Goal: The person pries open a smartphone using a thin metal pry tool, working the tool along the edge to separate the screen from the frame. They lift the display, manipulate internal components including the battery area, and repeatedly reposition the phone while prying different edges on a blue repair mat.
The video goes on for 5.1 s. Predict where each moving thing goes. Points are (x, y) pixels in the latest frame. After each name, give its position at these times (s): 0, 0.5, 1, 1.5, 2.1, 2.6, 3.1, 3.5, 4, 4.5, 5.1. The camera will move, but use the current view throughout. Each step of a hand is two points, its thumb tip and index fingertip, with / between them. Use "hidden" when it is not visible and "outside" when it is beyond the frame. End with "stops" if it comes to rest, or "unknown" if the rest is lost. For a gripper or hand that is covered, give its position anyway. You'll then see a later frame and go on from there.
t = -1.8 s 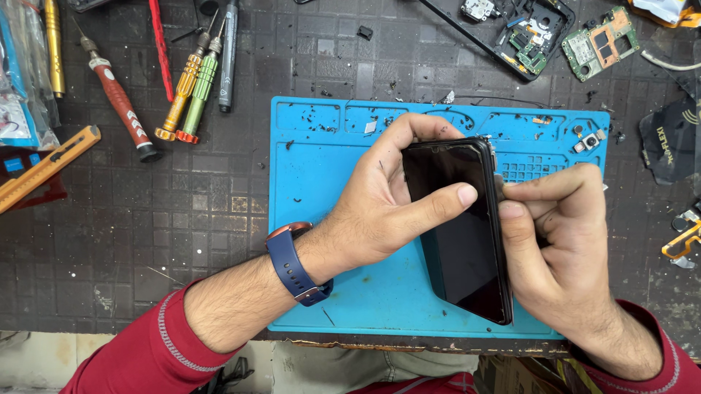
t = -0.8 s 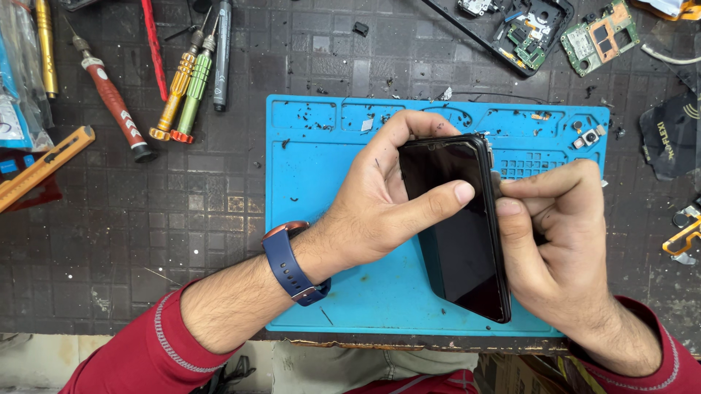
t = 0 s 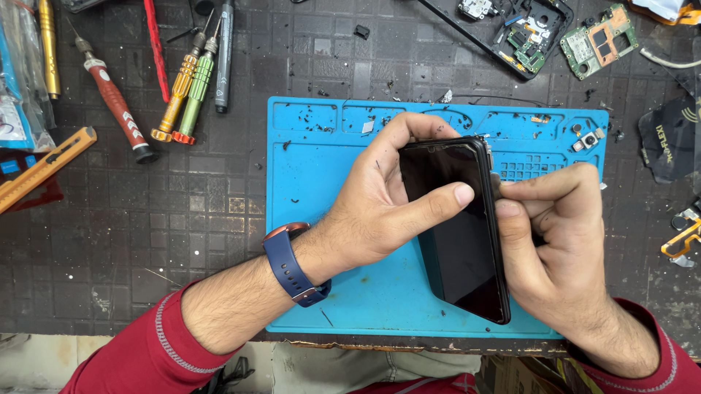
thin metal tweezers: (496, 186) (497, 184) (498, 181) (504, 187) (544, 220) (504, 239) (509, 247) (508, 247) (507, 249) (497, 240) (499, 242)
left hand: (463, 196)/(452, 148) (462, 195)/(451, 146) (464, 196)/(453, 145) (462, 196)/(457, 140) (457, 193)/(452, 140) (453, 186)/(450, 138) (459, 195)/(456, 144) (453, 197)/(453, 143) (451, 203)/(454, 145) stops
right hand: (505, 207)/(523, 193) (505, 206)/(523, 192) (504, 202)/(521, 186) (506, 199)/(511, 186) (572, 174)/(558, 183) (501, 194)/(510, 200) (500, 190)/(494, 183) (501, 190)/(496, 190) (500, 190)/(496, 194) (487, 187)/(482, 196) (490, 187)/(486, 195)

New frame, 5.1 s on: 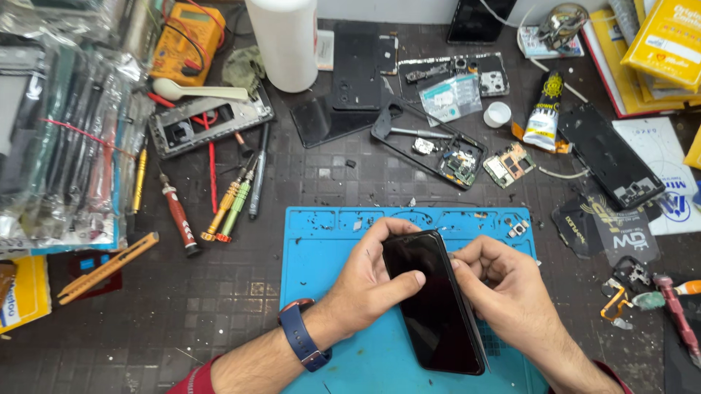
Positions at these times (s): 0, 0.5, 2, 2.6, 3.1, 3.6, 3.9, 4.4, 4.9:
black smartphone with exposed back: (434, 301) (432, 300) (434, 303) (431, 303) (428, 308) (423, 312) (417, 316) (395, 319) (387, 313)
thin metal tweezers: (469, 313) (471, 316) (470, 311) (475, 296) (496, 302) (506, 317) (507, 294) (465, 272) (475, 275)
left hand: (421, 278)/(418, 234) (419, 278)/(418, 236) (416, 275)/(417, 235) (413, 272)/(416, 235) (414, 266)/(415, 236) (417, 267)/(411, 241) (417, 272)/(406, 247) (383, 268)/(389, 247) (358, 268)/(388, 239)
right hand: (454, 267)/(453, 274) (453, 268)/(451, 274) (461, 262)/(455, 265) (479, 247)/(470, 250) (509, 240)/(493, 258) (529, 316)/(520, 302) (490, 295)/(479, 281) (449, 274)/(448, 270) (458, 272)/(452, 268)

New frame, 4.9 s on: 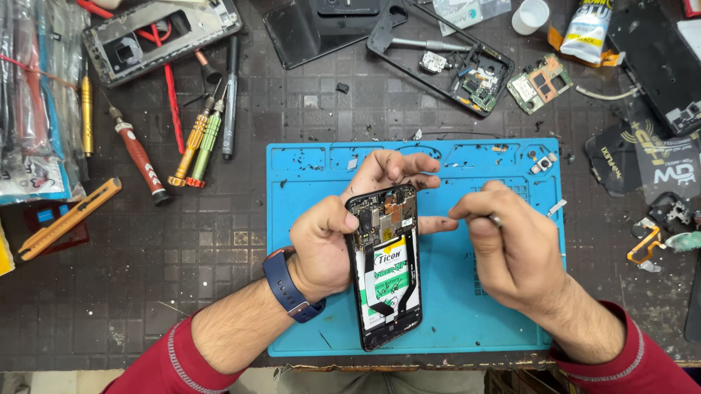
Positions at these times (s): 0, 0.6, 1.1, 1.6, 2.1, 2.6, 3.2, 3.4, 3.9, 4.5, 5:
thin metal tweezers: (491, 219) (479, 221) (474, 223) (467, 224) (467, 228) (552, 218) (580, 163) (570, 153) (569, 153) (569, 155) (545, 167)
left hand: (350, 216)/(388, 179) (353, 218)/(396, 183) (353, 216)/(395, 190) (360, 222)/(401, 195) (374, 234)/(408, 187) (368, 172)/(427, 187) (380, 183)/(430, 198) (382, 178)/(430, 196) (387, 176)/(427, 202) (373, 170)/(413, 191) (379, 170)/(413, 194)
right hand: (471, 216)/(464, 211) (459, 224)/(458, 202) (446, 234)/(445, 198) (440, 236)/(436, 204) (444, 229)/(437, 201) (510, 208)/(509, 196) (551, 166)/(538, 166) (549, 160)/(536, 154) (545, 162)/(532, 161) (543, 163)/(530, 167) (524, 165)/(515, 172)

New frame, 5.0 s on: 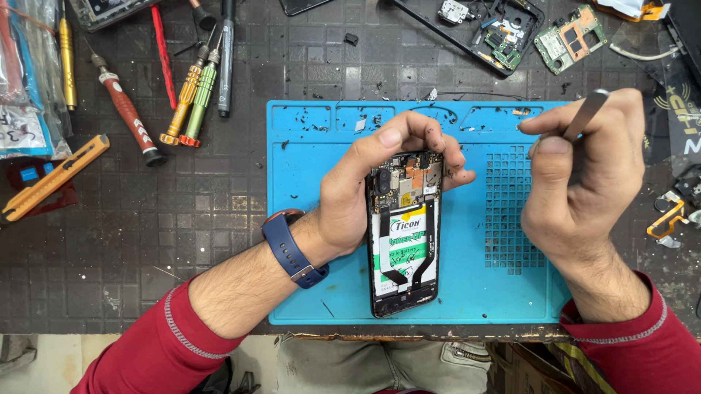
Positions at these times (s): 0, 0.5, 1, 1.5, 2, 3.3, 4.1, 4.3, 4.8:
thin metal tweezers: (574, 129) (568, 132) (555, 142) (558, 141) (571, 124) (456, 191) (521, 162) (548, 153) (567, 110)
left hand: (393, 128)/(428, 157) (397, 133)/(436, 153) (399, 171)/(448, 148) (394, 186)/(449, 151) (396, 134)/(446, 150) (409, 140)/(445, 142) (415, 139)/(451, 146) (416, 139)/(451, 148) (417, 134)/(450, 152)
right hand: (551, 127)/(539, 136) (545, 129)/(539, 140) (536, 131)/(537, 147) (535, 130)/(537, 145) (543, 129)/(535, 124) (466, 191)/(433, 157) (501, 149)/(488, 142) (525, 141)/(509, 132) (546, 122)/(532, 113)

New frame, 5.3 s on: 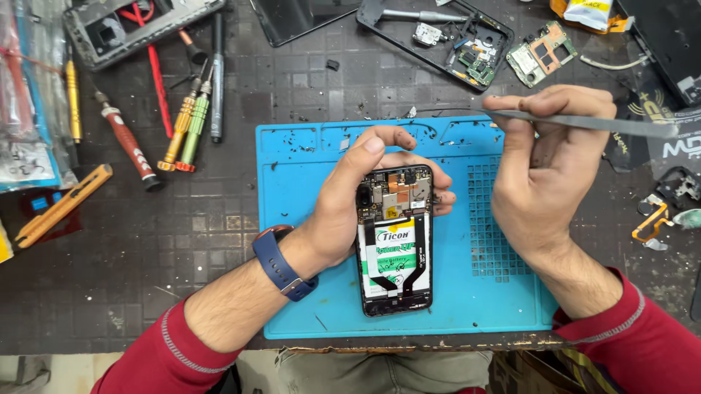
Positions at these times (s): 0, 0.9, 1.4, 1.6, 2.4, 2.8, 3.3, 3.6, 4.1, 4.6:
black smartphone with exposed back: (394, 240) (401, 254) (425, 259) (431, 258) (436, 255) (435, 254) (435, 255) (434, 255) (431, 257) (406, 263)
thin metal tweezers: (580, 123) (553, 105) (548, 117) (547, 115) (565, 125) (578, 174) (580, 245) (570, 221) (570, 165) (524, 154)
left hand: (376, 134)/(412, 144) (378, 164)/(429, 155) (407, 195)/(429, 183) (423, 194)/(433, 186) (432, 196)/(443, 179) (433, 196)/(438, 177) (432, 196)/(436, 181) (432, 198)/(437, 180) (428, 195)/(435, 178) (381, 199)/(427, 163)
right hand: (512, 115)/(538, 106) (487, 121)/(526, 100) (481, 136)/(518, 116) (482, 133)/(520, 107) (508, 135)/(534, 118) (572, 194)/(582, 161) (556, 261)/(569, 206) (542, 240)/(562, 186) (543, 187)/(531, 167) (498, 173)/(496, 177)

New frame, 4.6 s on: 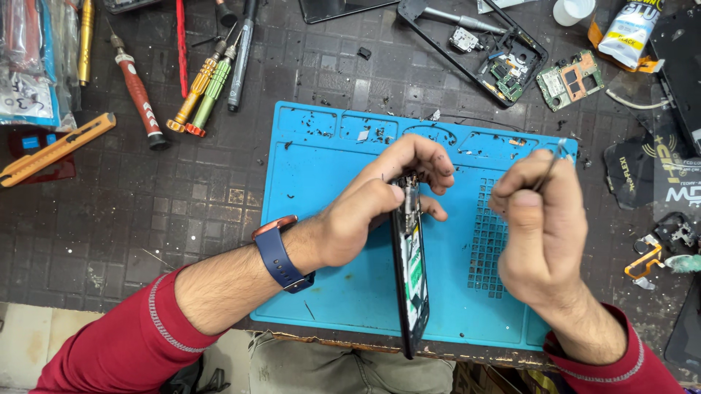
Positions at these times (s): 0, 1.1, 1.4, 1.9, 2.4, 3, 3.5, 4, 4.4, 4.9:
black smartphone with exposed back: (411, 264) (408, 262) (400, 262) (405, 263) (423, 248) (424, 249) (425, 246) (439, 261) (430, 243) (431, 239)
thin metal tweezers: (544, 175) (483, 201) (482, 204) (482, 189) (499, 171) (498, 169) (515, 165) (523, 164) (585, 166) (590, 228)
left hand: (397, 196)/(446, 168) (387, 197)/(432, 159) (391, 194)/(420, 167) (392, 195)/(408, 173) (420, 216)/(448, 213) (426, 213)/(460, 207) (415, 184)/(468, 185) (442, 210)/(484, 164) (437, 208)/(433, 160) (442, 198)/(439, 159)
right hand: (516, 189)/(511, 193) (436, 226)/(447, 179) (439, 229)/(458, 211) (439, 230)/(453, 200) (462, 210)/(471, 200) (465, 201)/(469, 197) (467, 195)/(476, 181) (473, 195)/(487, 169) (570, 169)/(551, 162) (568, 230)/(569, 205)

